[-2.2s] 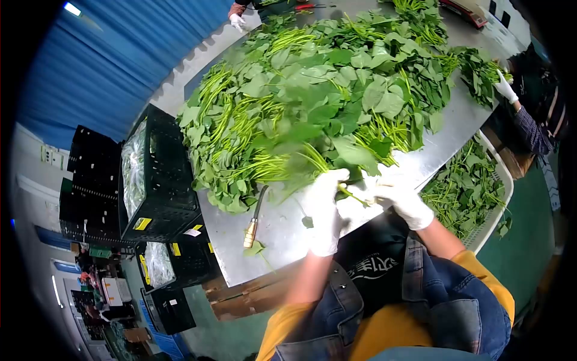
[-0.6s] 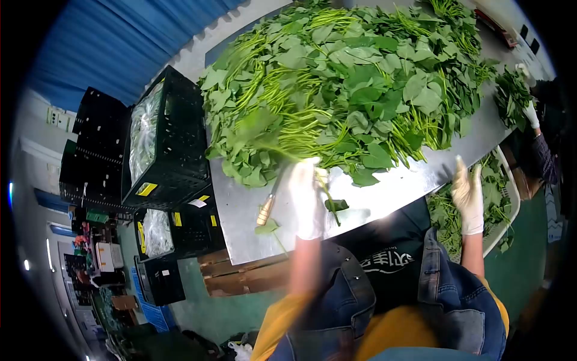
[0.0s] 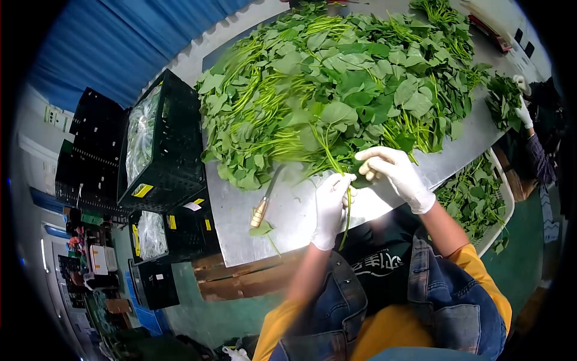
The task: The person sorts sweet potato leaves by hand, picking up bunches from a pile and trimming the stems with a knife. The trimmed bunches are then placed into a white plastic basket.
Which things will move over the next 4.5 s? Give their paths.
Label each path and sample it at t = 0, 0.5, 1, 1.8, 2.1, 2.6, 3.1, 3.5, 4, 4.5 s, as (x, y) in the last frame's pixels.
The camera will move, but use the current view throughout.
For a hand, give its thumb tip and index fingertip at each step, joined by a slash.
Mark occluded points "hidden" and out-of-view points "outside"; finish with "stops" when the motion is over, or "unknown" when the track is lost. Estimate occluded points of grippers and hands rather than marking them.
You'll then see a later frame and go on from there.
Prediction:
bunch of sweet potato leaves: (329, 152) (355, 140) (353, 147) (325, 145) (310, 151) (282, 156) (299, 150) (327, 144) (343, 146) (246, 169)
sweet potato leaf sprig: hidden hidden hidden hidden hidden (456, 71) (396, 111) hidden hidden hidden
left hand: (350, 178)/(353, 178) (357, 182)/(356, 180) (351, 164)/(355, 162) (327, 152)/(330, 147) (314, 168)/(322, 163) (302, 174)/(314, 156) (349, 161)/(352, 152) (368, 164)/(367, 159) (379, 165)/(378, 161) (270, 162)/(274, 157)
right hand: (372, 161)/(361, 158) (359, 133)/(359, 136) (362, 139)/(359, 133) (396, 176)/(383, 176) (351, 212)/(346, 217) (443, 99)/(435, 100) (397, 149)/(386, 158) (379, 178)/(374, 176) (392, 172)/(386, 164) (498, 167)/(472, 142)

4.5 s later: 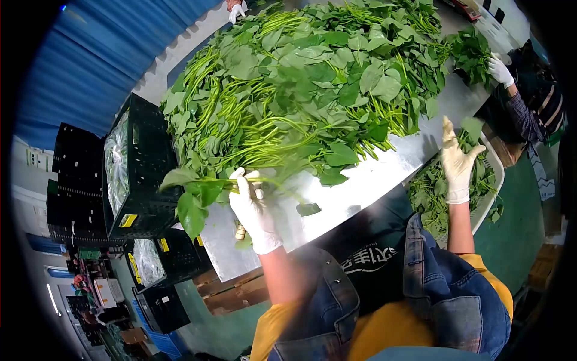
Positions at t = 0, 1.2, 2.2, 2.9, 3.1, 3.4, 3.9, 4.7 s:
bunch of sweet potato leaves: (215, 188) (298, 148) (263, 172) (250, 163) (275, 148) (262, 155) (257, 175) (275, 172)
left hand: (237, 177)/(242, 170) (344, 167)/(350, 160) (312, 164)/(312, 157) (281, 154)/(284, 150) (304, 148)/(304, 142) (282, 158)/(286, 151) (264, 169)/(271, 156) (296, 168)/(306, 160)
right hand: (482, 141)/(450, 119) (349, 130)/(339, 129) (344, 158)/(344, 169) (465, 129)/(445, 116) (391, 151)/(378, 168) (393, 159)/(394, 167) (375, 140)/(376, 135) (372, 134)/(371, 126)

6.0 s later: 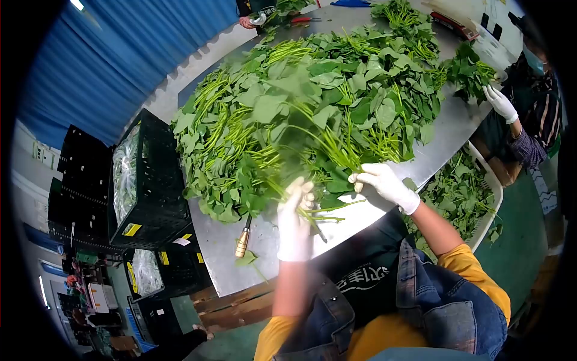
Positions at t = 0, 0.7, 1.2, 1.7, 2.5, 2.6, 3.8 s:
bunch of sweet potato leaves: (270, 188) (273, 177) (263, 176) (294, 171) (238, 196) (226, 205) (280, 172)
left hand: (298, 187)/(300, 178) (321, 184)/(320, 182) (307, 187)/(305, 183) (331, 192)/(320, 186) (288, 210)/(286, 198) (271, 207)/(267, 195) (325, 179)/(328, 171)
right hand: (359, 176)/(356, 183) (348, 204)/(342, 195) (423, 169)/(397, 165) (345, 194)/(342, 193) (364, 172)/(361, 164) (364, 170)/(361, 162) (342, 199)/(341, 200)

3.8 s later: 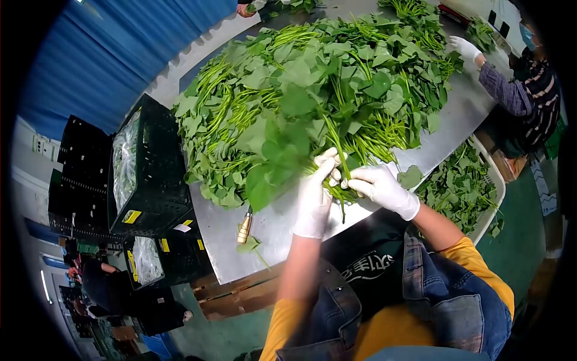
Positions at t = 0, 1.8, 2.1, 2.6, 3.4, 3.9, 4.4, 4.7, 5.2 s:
bunch of sweet potato leaves: (287, 153) (254, 172) (290, 159) (256, 179) (267, 174) (297, 155) (255, 171) (242, 176) (218, 199)
left hand: (332, 162)/(335, 155) (287, 171)/(286, 166) (322, 176)/(320, 170) (272, 173)/(281, 170) (302, 168)/(302, 162) (337, 175)/(333, 165) (299, 169)/(302, 164) (275, 173)/(276, 166) (259, 190)/(257, 178)
right hand: (350, 182)/(348, 184) (456, 142)/(452, 132) (363, 191)/(354, 189) (420, 138)/(407, 118) (363, 164)/(355, 167) (351, 193)/(347, 187) (426, 160)/(424, 156) (480, 164)/(468, 159) (382, 131)/(384, 120)

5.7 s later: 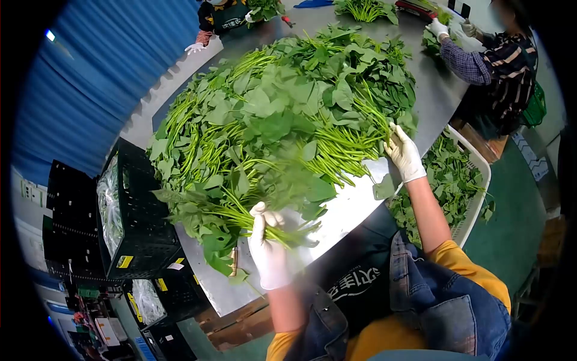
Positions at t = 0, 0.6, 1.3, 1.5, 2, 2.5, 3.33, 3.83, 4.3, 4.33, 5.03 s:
bunch of sweet potato leaves: (225, 218) (225, 217) (241, 203) (253, 192) (235, 207) (239, 204) (199, 228) (269, 188) stops
sweet potato leaf sprig: (374, 113) (380, 98) (290, 163) hidden hidden hidden hidden hidden hidden hidden hidden
left hand: (256, 215)/(262, 206) (257, 213)/(261, 204) (277, 200)/(277, 192) (294, 201)/(294, 192) (280, 210)/(273, 203) (284, 217)/(275, 207) (228, 226)/(229, 221) (307, 203)/(305, 194) (302, 203)/(299, 194) (297, 200)/(298, 192) (292, 200)/(298, 200)
right hand: (396, 128)/(389, 127) (416, 134)/(414, 129) (339, 216)/(332, 206) (341, 220)/(332, 215) (309, 224)/(294, 192) (289, 222)/(283, 223) (363, 202)/(361, 197) (331, 186)/(323, 173) (330, 181)/(328, 176) (333, 179)/(331, 175) (326, 207)/(327, 201)

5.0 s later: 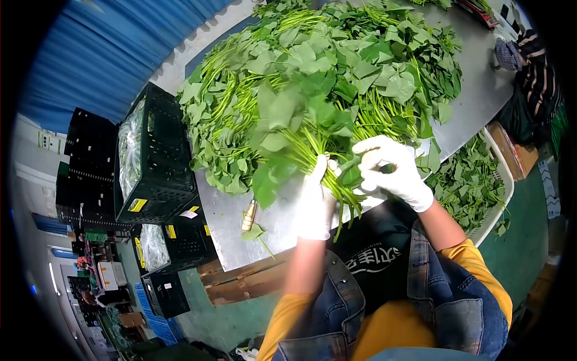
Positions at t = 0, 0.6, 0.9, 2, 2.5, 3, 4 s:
bunch of sweet potato leaves: (302, 144) (331, 135) (307, 130) (253, 174) (255, 172) (268, 166) (288, 156)
sweet potato leaf sprig: hidden hidden hidden (350, 117) (345, 100) (432, 108) hidden
left hand: (327, 161)/(333, 162) (356, 169)/(361, 166) (333, 155)/(342, 166) (280, 170)/(289, 170) (293, 167)/(290, 164) (304, 163)/(302, 160) (333, 165)/(325, 162)
right hand: (364, 173)/(366, 166) (362, 200)/(363, 197) (384, 230)/(384, 226) (398, 133)/(394, 134) (381, 149)/(370, 142) (402, 138)/(394, 140) (372, 175)/(366, 174)

